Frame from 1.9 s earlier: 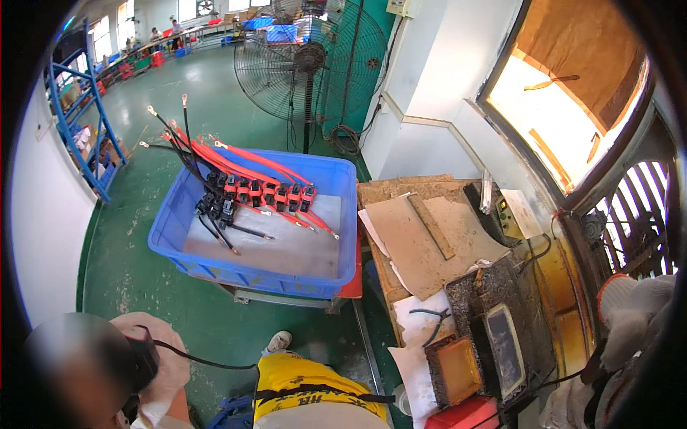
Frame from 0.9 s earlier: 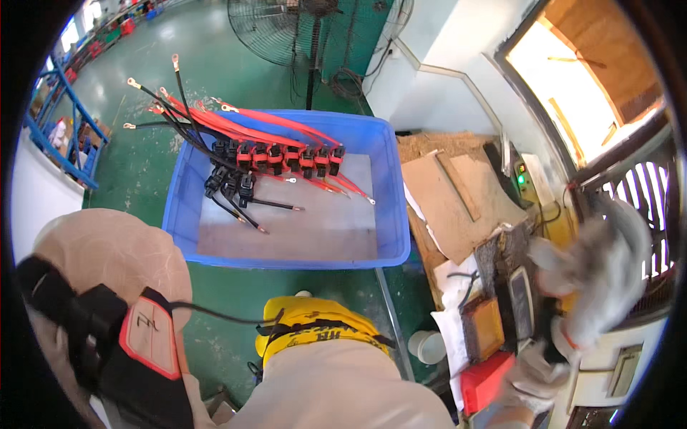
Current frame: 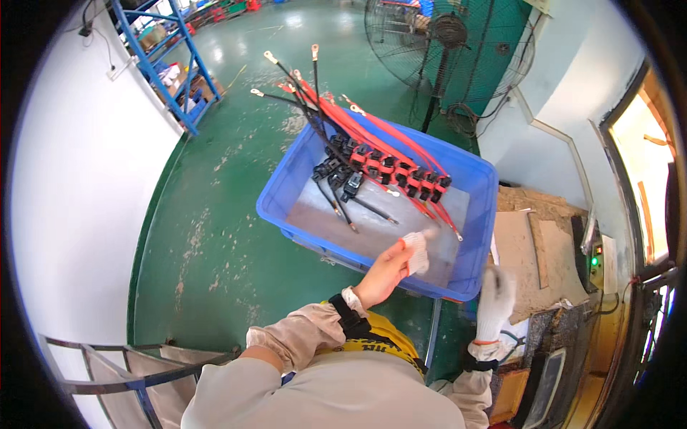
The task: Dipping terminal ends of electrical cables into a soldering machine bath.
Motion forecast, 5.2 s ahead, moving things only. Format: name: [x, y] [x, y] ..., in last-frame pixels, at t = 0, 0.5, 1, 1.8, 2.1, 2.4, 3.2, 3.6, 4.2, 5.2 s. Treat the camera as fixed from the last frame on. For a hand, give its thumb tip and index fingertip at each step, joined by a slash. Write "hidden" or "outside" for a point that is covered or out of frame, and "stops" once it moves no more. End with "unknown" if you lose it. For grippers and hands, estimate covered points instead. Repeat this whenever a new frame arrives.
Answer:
blue plastic bin: [381, 204] [381, 204] [381, 204] [400, 215] [400, 212] [391, 209] [389, 208] [389, 199] stops
blue plastic stool: hidden hidden hidden [362, 418] [359, 412] [376, 414] [443, 342] hidden hidden hidden
red-topped metal cart: [454, 272] [454, 272] [454, 272] [454, 272] [454, 272] [454, 272] [454, 272] [454, 272] [454, 272] [389, 279]
left hand: [412, 250]/[423, 244] [444, 244]/[452, 244] [457, 239]/[475, 248] [414, 286]/[422, 270] [408, 286]/[417, 270] [393, 282]/[405, 270] [396, 294]/[410, 283] [369, 267]/[373, 249] [331, 237]/[330, 231] [341, 249]/[335, 238]
right hand: [491, 272]/[495, 267] [414, 275]/[422, 280] [388, 304]/[397, 311] [305, 394]/[316, 405] [306, 386]/[313, 399] [323, 378]/[319, 386] outside [485, 388]/[488, 380] [450, 265]/[462, 255] [457, 274]/[475, 259]

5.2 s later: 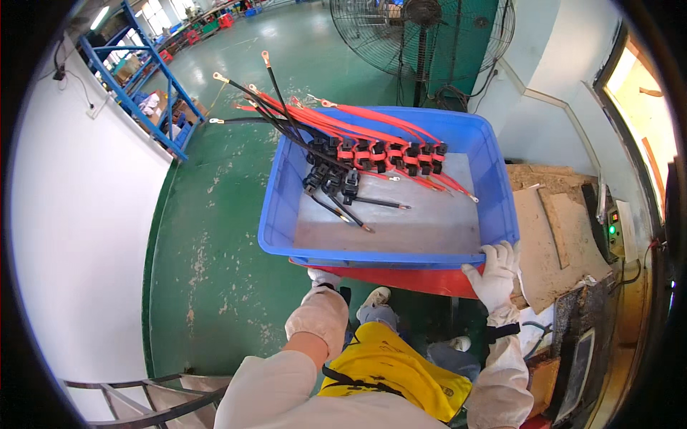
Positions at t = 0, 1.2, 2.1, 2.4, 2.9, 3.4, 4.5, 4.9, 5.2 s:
blue plastic bin: [386, 193] [389, 222] stops
red-topped metal cart: [397, 281] [470, 325] stops
black cable assembly with relay: [350, 187] [335, 212] [512, 315] [532, 419] outside outside outside outside outside
left hand: [342, 258]/[334, 247] [311, 178]/[315, 181] [401, 273]/[408, 299] [529, 359]/[526, 377] [550, 366]/[549, 374] [522, 383]/[509, 393] [512, 398]/[510, 392] [510, 397]/[506, 391] [515, 400]/[513, 393]
right hand: [468, 269]/[485, 250] [450, 395]/[458, 383] [457, 388]/[482, 373] [501, 406]/[528, 400] outside outside outside outside outside

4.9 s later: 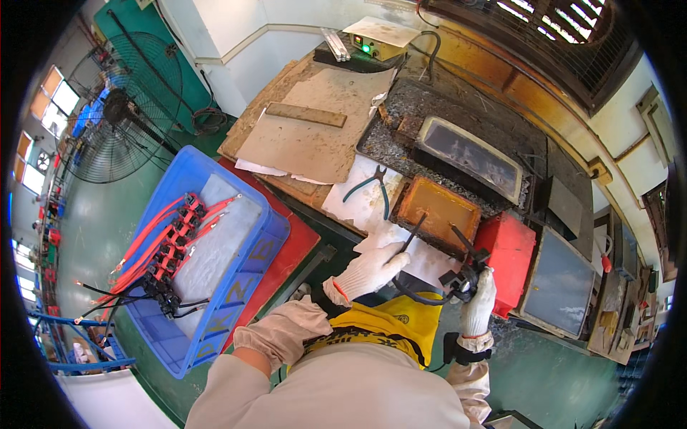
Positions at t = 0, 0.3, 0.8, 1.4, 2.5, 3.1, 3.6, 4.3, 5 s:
black cable assembly with relay: [465, 280] [475, 280] [499, 198] [519, 220] [509, 207] stops
left hand: [406, 258]/[404, 255] [410, 257]/[408, 251] [433, 196]/[411, 159] [463, 199]/[446, 178] [459, 189]/[447, 183] [456, 185]/[447, 186] [455, 181]/[446, 188] unknown
right hand: [488, 271]/[473, 267] [502, 270]/[482, 266] [518, 203]/[499, 188] [525, 220]/[518, 215] [519, 210]/[509, 213] stops

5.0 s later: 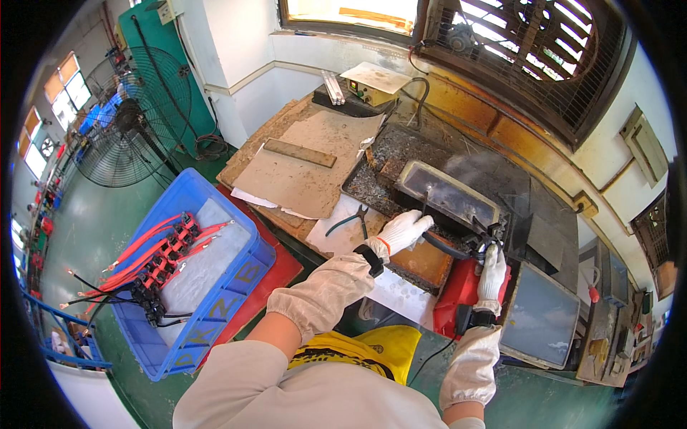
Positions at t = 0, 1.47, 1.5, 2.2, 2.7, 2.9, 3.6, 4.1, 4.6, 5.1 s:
black cable assembly with relay: [485, 240] [485, 242] [485, 242] [486, 243] [482, 250] [485, 255] [490, 265] [492, 266] [463, 213] [336, 154]
left hand: [431, 219]/[424, 226] [430, 219]/[419, 229] [429, 219]/[419, 229] [431, 222]/[421, 229] [428, 225]/[423, 207] [427, 226]/[424, 202] [441, 215]/[437, 189] [483, 264]/[476, 250] [450, 210]/[443, 203] [332, 151]/[324, 150]
right hand: [494, 245]/[486, 246] [493, 245]/[484, 248] [493, 245]/[484, 248] [494, 247]/[485, 249] [492, 252]/[491, 241] [487, 260]/[492, 244] [490, 266]/[500, 262] [490, 267]/[501, 261] [488, 264]/[499, 253] [494, 272]/[499, 260]

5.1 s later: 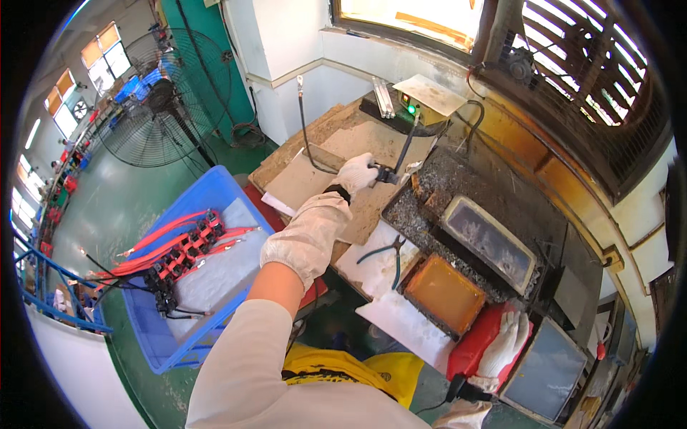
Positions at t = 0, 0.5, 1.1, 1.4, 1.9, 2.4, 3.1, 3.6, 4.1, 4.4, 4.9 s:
black cable assembly with relay: [383, 174] [368, 165] [365, 164] stops
black cable assembly with relay: [164, 298] [164, 298] [164, 298] [164, 298] [164, 298] [171, 296] [179, 294] [177, 293] [178, 294] [167, 290] [193, 276]
left hand: [379, 171]/[371, 167] [359, 162]/[355, 158] [357, 159]/[351, 150] [362, 187]/[365, 182] [242, 272]/[248, 268] [177, 273]/[181, 271] [154, 281]/[156, 283] [155, 272]/[160, 274] [151, 280]/[161, 285] [136, 270]/[152, 276] [108, 278]/[131, 286]
right hand: [518, 327]/[526, 315] [520, 338]/[526, 325] [520, 331]/[526, 317] [524, 325]/[529, 313] [521, 322]/[525, 309] [476, 324]/[476, 312] [433, 314]/[437, 297] [430, 319]/[434, 303] [428, 321]/[433, 306] [437, 316]/[439, 300] [397, 334]/[393, 326]

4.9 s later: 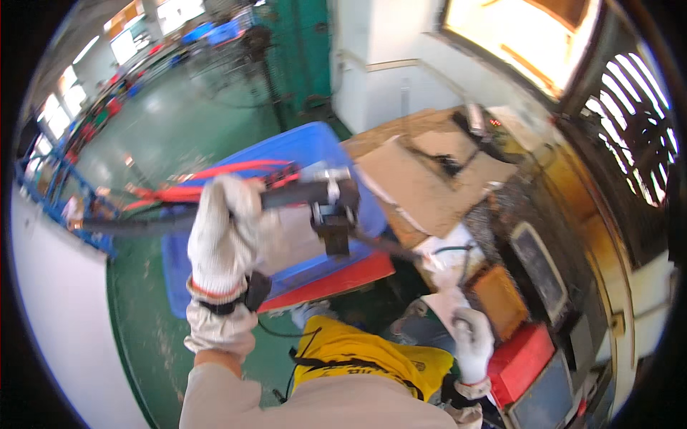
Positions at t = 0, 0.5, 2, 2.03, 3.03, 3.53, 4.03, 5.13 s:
black cable assembly with relay: [334, 214] [490, 373] [493, 370] [493, 369] [490, 353] [492, 355] [539, 320] [552, 331]
left hand: [197, 187]/[235, 205] [455, 321]/[454, 340] [470, 314]/[471, 317] [471, 316]/[471, 318] [463, 313]/[465, 309] [465, 314]/[467, 309] [494, 304]/[494, 280] [534, 301]/[529, 289]
right hand: [463, 323]/[461, 315] [489, 344]/[510, 323] [506, 378]/[502, 364] [506, 376]/[503, 362] [500, 359]/[493, 351] [501, 361]/[494, 352] [544, 326]/[536, 317] [557, 332]/[547, 329]

